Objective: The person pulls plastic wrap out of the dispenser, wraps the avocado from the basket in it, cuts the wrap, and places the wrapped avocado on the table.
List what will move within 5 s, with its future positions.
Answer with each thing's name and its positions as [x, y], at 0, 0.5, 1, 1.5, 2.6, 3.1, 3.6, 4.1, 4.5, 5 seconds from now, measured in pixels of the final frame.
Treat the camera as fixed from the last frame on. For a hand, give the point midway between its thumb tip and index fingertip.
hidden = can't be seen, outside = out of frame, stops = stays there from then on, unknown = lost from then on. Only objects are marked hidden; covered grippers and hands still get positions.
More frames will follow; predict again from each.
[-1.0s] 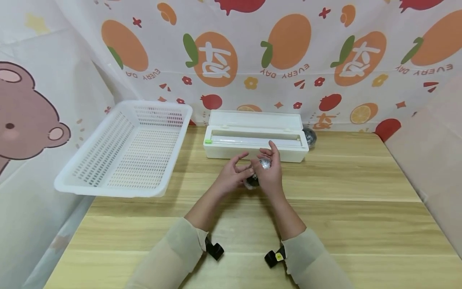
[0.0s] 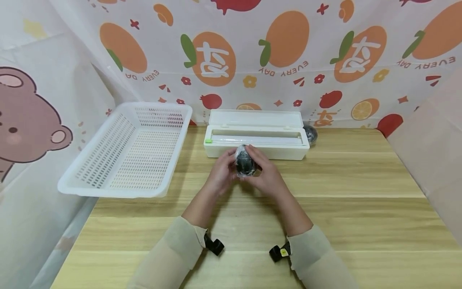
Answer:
plastic-wrapped avocado: [245, 161] [246, 161] [245, 163] [246, 165] [256, 162] stops
left hand: [227, 152] [232, 149] [234, 153] [235, 153] [240, 154] [243, 157] [241, 158] [239, 163] stops
right hand: [231, 162] [230, 162] [229, 163] [232, 162] [243, 151] [243, 153] [238, 159] [236, 164] [236, 160] [236, 164]

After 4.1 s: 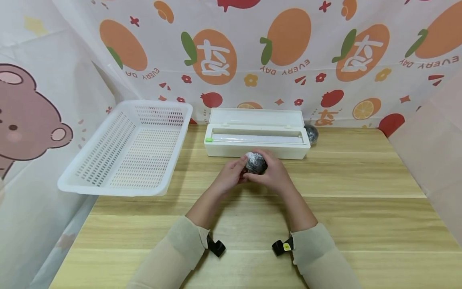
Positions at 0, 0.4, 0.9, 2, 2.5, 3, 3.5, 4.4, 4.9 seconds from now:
right hand: [236, 164] [236, 159] [236, 164] [244, 162] [247, 159] [250, 162] [249, 163] [243, 165] [244, 163]

